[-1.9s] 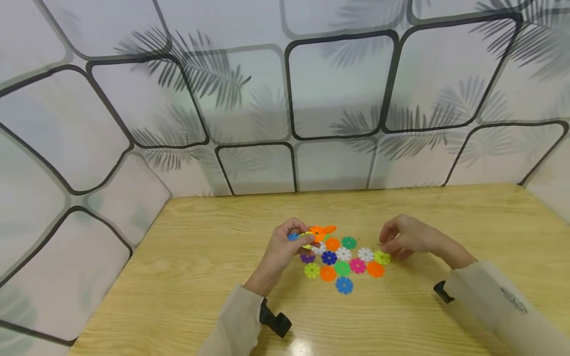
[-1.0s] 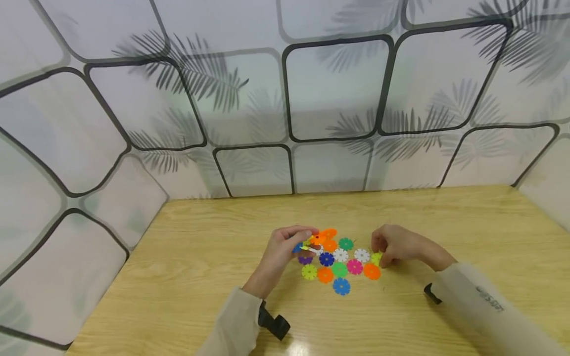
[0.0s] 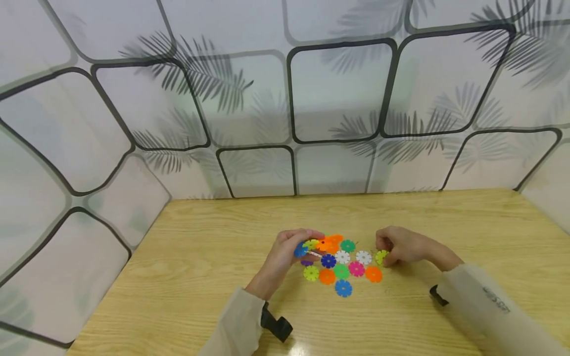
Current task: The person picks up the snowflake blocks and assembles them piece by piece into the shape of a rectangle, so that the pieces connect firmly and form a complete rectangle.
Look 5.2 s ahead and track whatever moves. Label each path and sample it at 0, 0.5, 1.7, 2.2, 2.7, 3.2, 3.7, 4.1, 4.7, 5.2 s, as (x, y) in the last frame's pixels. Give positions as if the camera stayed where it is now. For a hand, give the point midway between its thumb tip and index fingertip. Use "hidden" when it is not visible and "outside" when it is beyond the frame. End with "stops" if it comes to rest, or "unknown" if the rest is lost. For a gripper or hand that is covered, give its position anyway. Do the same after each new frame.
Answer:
yellow snowflake block: (382, 257) (378, 245) (352, 238) (347, 237) (345, 236) stops
left hand: (318, 233) (319, 234) (316, 235) (317, 234) (320, 236) (324, 243) stops
right hand: (383, 258) (374, 243) (351, 233) (346, 233) stops

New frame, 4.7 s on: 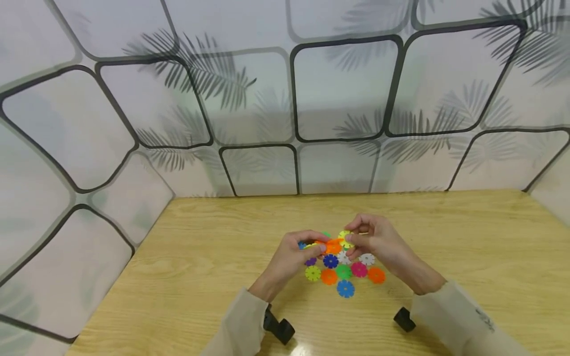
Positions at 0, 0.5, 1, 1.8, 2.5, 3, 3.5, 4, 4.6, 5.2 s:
chain of joined snowflake blocks: (322, 244) (321, 244) (322, 244) (322, 245) (320, 244) (317, 241) (314, 239) (308, 238) (312, 242) (314, 247)
yellow snowflake block: (346, 239) (345, 239) (346, 238) (346, 239) (344, 239) (338, 230) (332, 225) (323, 224) (331, 228) (334, 234)
white snowflake block: (367, 259) (367, 259) (367, 259) (367, 259) (367, 259) (367, 259) (367, 259) (367, 259) (365, 255) (355, 232)
left hand: (329, 244) (328, 243) (323, 244) (324, 244) (326, 243) (317, 233) (313, 235) (314, 233) (317, 238) (321, 240)
right hand: (345, 235) (344, 234) (345, 233) (345, 234) (343, 234) (350, 231) (364, 241) (363, 250) (366, 255) (356, 231)

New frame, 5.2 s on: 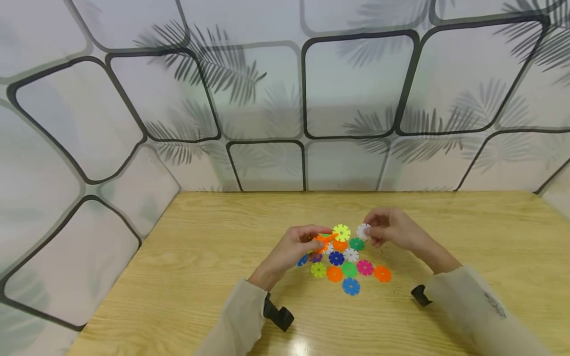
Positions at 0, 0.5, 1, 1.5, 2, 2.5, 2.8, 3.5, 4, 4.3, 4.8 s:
chain of joined snowflake blocks: (321, 245) (320, 246) (320, 248) (320, 250) (322, 252) (322, 252) (320, 251) (325, 256) (321, 250) stops
white snowflake block: (363, 231) (361, 230) (357, 232) (357, 231) (355, 234) (353, 236) (352, 234) (354, 234) (350, 227) (348, 224) (346, 221)

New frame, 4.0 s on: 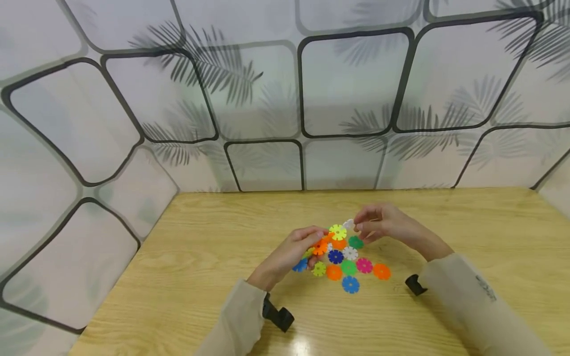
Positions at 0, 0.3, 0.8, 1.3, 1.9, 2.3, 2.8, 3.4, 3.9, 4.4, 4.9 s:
chain of joined snowflake blocks: (320, 248) (319, 247) (318, 245) (317, 244) (316, 245) (315, 250) (312, 257) (311, 261) stops
yellow snowflake block: (338, 232) (336, 230) (335, 228) (333, 225) (329, 223) (327, 228) (324, 234) (325, 240) stops
white snowflake block: (348, 224) (346, 222) (344, 219) (341, 215) (338, 211) (334, 217) (331, 223) (334, 230) stops
dark green snowflake block: (355, 242) (355, 242) (355, 242) (355, 242) (356, 241) (360, 238) (358, 227) (352, 224) (347, 225) stops
right hand: (355, 227) (357, 229) (359, 234) (356, 239) (355, 242) (359, 234) (356, 224) (351, 220) (347, 222) (345, 226) (344, 226)

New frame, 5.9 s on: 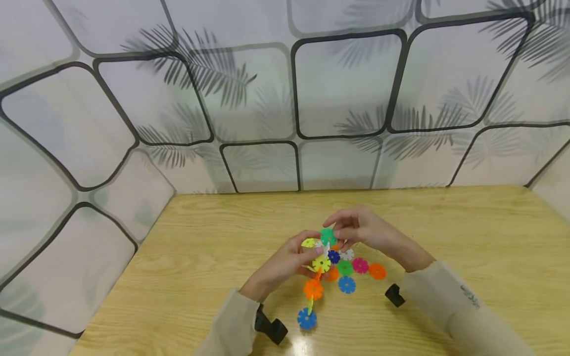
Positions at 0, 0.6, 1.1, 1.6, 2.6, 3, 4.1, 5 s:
chain of joined snowflake blocks: (313, 287) (309, 302) (318, 303) (326, 306) (304, 300) (304, 302) (301, 302) (329, 303)
yellow snowflake block: (321, 263) (310, 279) (316, 283) (320, 285) (308, 276) (309, 280) (307, 279) (322, 280)
white snowflake block: (325, 249) (311, 264) (311, 270) (315, 273) (311, 262) (314, 267) (310, 265) (318, 265)
dark green snowflake block: (329, 236) (311, 252) (310, 260) (313, 263) (313, 251) stops
orange snowflake block: (377, 271) (377, 271) (377, 271) (377, 271) (376, 272) (376, 271) (351, 243) (331, 249)
left hand: (323, 242) (310, 260) (304, 263) (309, 265) (308, 255) (315, 260) (313, 253) (316, 250)
right hand: (330, 232) (344, 237) (366, 241) (372, 249) (376, 269) (374, 272) (346, 249) (330, 252)

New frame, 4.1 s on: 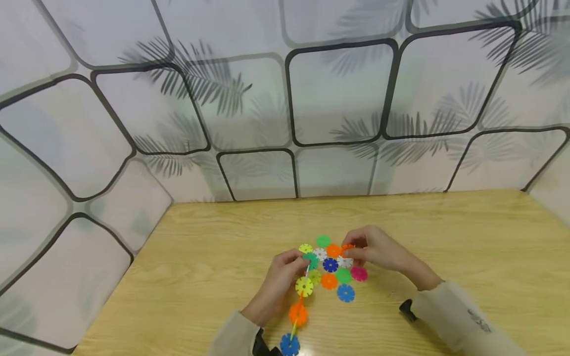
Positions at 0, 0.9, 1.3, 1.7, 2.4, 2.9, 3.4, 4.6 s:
chain of joined snowflake blocks: (299, 311) (327, 311) (325, 315) (320, 315) (324, 317) (324, 316) (321, 311) (322, 311)
yellow snowflake block: (305, 287) (320, 287) (319, 290) (315, 289) (318, 291) (318, 290) (316, 286) (315, 286)
orange snowflake block: (348, 249) (328, 256) (327, 259) (324, 259) (324, 260) (327, 261) (323, 258) (322, 257)
right hand: (343, 256) (327, 258) (326, 265) (324, 264) (323, 265) (334, 256) (350, 250) (349, 252)

